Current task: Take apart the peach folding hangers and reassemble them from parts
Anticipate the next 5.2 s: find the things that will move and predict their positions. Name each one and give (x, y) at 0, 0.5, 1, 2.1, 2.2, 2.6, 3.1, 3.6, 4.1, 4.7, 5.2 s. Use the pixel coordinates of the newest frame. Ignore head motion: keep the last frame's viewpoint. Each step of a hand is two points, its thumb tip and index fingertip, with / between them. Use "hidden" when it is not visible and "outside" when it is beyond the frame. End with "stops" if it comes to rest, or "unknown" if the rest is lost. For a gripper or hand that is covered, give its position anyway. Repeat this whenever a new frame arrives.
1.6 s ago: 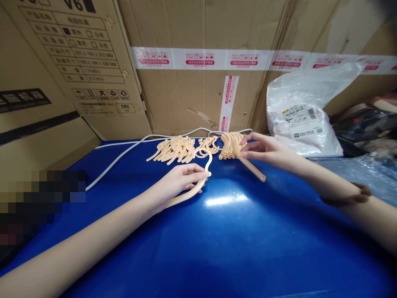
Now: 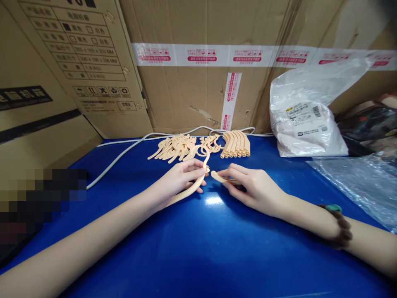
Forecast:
peach hanger arm with hook: (193, 189) (195, 191) (195, 192) (195, 193) (195, 193) (196, 194) (197, 193) (197, 193) (203, 187) (206, 182) (211, 183)
peach curved hanger arm: (223, 180) (224, 185) (224, 185) (221, 189) (221, 189) (221, 189) (220, 188) (219, 187) (225, 187) (232, 162) (229, 155)
left hand: (211, 170)/(208, 171) (213, 177)/(215, 176) (215, 178)/(220, 178) (215, 182)/(221, 180) (215, 183)/(221, 180) (214, 183)/(221, 182) (213, 182)/(220, 181) (212, 182)/(220, 181) (213, 188)/(210, 194) (213, 184)/(205, 187) (216, 188)/(209, 187)
right hand: (226, 186)/(218, 180) (223, 189)/(215, 183) (223, 188)/(218, 184) (225, 194)/(217, 189) (225, 195)/(216, 189) (224, 195)/(214, 189) (223, 194)/(215, 190) (224, 193)/(217, 192) (225, 191)/(221, 191) (230, 177)/(223, 176) (227, 184)/(219, 177)

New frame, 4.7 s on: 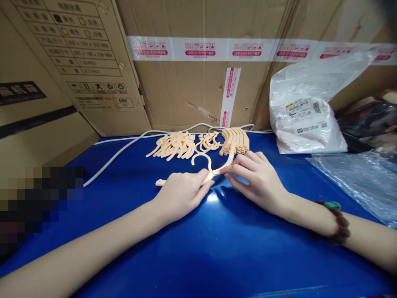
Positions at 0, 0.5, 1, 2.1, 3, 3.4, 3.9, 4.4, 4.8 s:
peach hanger arm with hook: (205, 179) (209, 180) (209, 181) (220, 185) (221, 183) (222, 183) (220, 183) (219, 183) (217, 184)
peach curved hanger arm: (231, 158) (228, 152) (220, 151) (219, 156) (219, 162) stops
left hand: (211, 181)/(203, 184) (214, 184)/(208, 184) (214, 187)/(209, 185) (215, 187)/(214, 182) (210, 185)/(213, 185) (213, 184)/(214, 183) (213, 184)/(212, 185) (214, 185)/(212, 185) (190, 150)/(189, 150)
right hand: (228, 174)/(222, 173) (226, 180)/(218, 174) (226, 181)/(217, 170) (238, 170)/(227, 169) (236, 169)/(227, 168) (234, 169)/(227, 168) (224, 178)/(223, 179) (220, 187)/(217, 184) (220, 187)/(218, 186)

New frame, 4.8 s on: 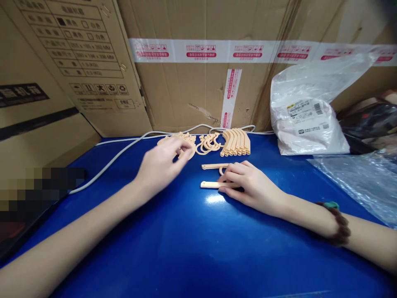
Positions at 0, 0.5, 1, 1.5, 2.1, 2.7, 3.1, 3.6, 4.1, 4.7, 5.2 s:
peach hanger arm with hook: (217, 185) (216, 185) (216, 183) (217, 184) (226, 183) (223, 180) (221, 184) stops
peach curved hanger arm: (220, 166) (219, 166) (219, 165) (228, 161) (236, 156) (236, 153) (233, 157) (233, 154) (233, 155) (231, 159) (231, 158)
small peach hanger extension: hidden (156, 150) (148, 135) (168, 146) (203, 166) (206, 174) (208, 180) (206, 181) (205, 181) (207, 181) (206, 184)
left hand: (190, 152)/(190, 152) (161, 144)/(153, 149) (152, 143)/(148, 143) unknown
right hand: (221, 189)/(218, 187) (221, 188)/(218, 187) (221, 186)/(221, 187) (222, 189)/(222, 188) (228, 187)/(230, 189) (223, 186)/(220, 181) (223, 190)/(219, 186) (222, 190)/(219, 186) (222, 190)/(220, 185) (222, 189)/(223, 189) (223, 192)/(219, 187)

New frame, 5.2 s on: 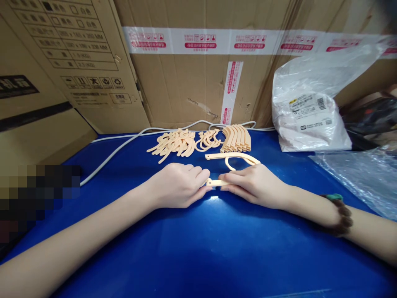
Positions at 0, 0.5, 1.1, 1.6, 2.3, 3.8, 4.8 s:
peach hanger arm with hook: (221, 183) (221, 183) (221, 184) (222, 178) (224, 172) (224, 194) (218, 196)
peach curved hanger arm: (233, 155) (233, 154) (232, 153) (232, 154) (221, 156) (221, 157) (225, 154)
small peach hanger extension: (207, 182) (204, 184) (205, 186) hidden hidden (191, 154) (204, 171)
left hand: (211, 186)/(198, 185) (211, 186)/(198, 186) (211, 187)/(198, 188) (210, 182)/(203, 182) (207, 176)/(202, 174) (219, 190)/(203, 183) (211, 174)/(206, 171)
right hand: (224, 190)/(220, 184) (224, 189)/(220, 185) (223, 189)/(219, 185) (223, 186)/(221, 180) (232, 161)/(228, 165) (229, 166)/(223, 169) (231, 167)/(222, 165)

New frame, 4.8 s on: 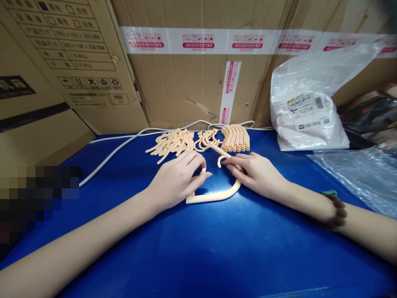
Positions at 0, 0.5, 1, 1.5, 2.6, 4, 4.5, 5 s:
peach hanger arm with hook: (217, 196) (222, 192) (221, 192) (221, 192) (217, 182) (200, 173) (197, 166) (193, 164)
peach curved hanger arm: (224, 154) (227, 151) (226, 151) (226, 152) (221, 161) (214, 189) (203, 180) (197, 193)
small peach hanger extension: (203, 171) (206, 181) (213, 188) (213, 188) (210, 175) (205, 173) (204, 170) (200, 167)
left hand: (210, 174)/(204, 171) (225, 199)/(210, 164) (223, 202)/(209, 181) (222, 203)/(207, 193) (212, 180)/(204, 169) (200, 176)/(205, 167) (192, 171)/(199, 166) (190, 167)/(196, 163)
right hand: (229, 167)/(221, 165) (227, 167)/(225, 168) (226, 168)/(226, 168) (226, 169)/(226, 169) (225, 175)/(220, 169) (221, 198)/(212, 184) (222, 180)/(223, 178) (222, 199)/(220, 193)

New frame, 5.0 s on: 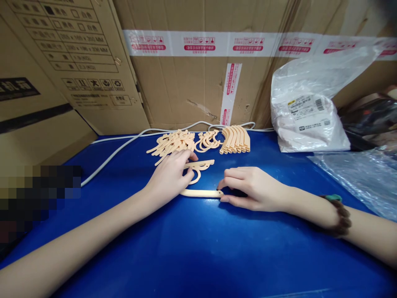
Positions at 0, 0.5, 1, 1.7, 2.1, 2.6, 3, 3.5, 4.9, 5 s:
small peach hanger extension: hidden hidden (168, 148) (189, 148) (217, 165) (220, 166) (220, 166) (222, 166) (226, 160) (226, 160)
left hand: (190, 168)/(196, 163) (174, 149)/(167, 150) (169, 154)/(163, 158) (186, 154)/(182, 156) (210, 179)/(207, 180) (213, 180)/(209, 180) (212, 180)/(209, 182) (216, 186)/(210, 187) (216, 197)/(214, 189) (215, 196)/(213, 190)
right hand: (223, 200)/(220, 194) (224, 196)/(222, 192) (224, 194)/(222, 191) (224, 188)/(213, 170) (224, 185)/(214, 158) (223, 187)/(215, 157) (222, 186)/(212, 156) (219, 188)/(211, 165) (230, 167)/(220, 156) (229, 168)/(220, 157)

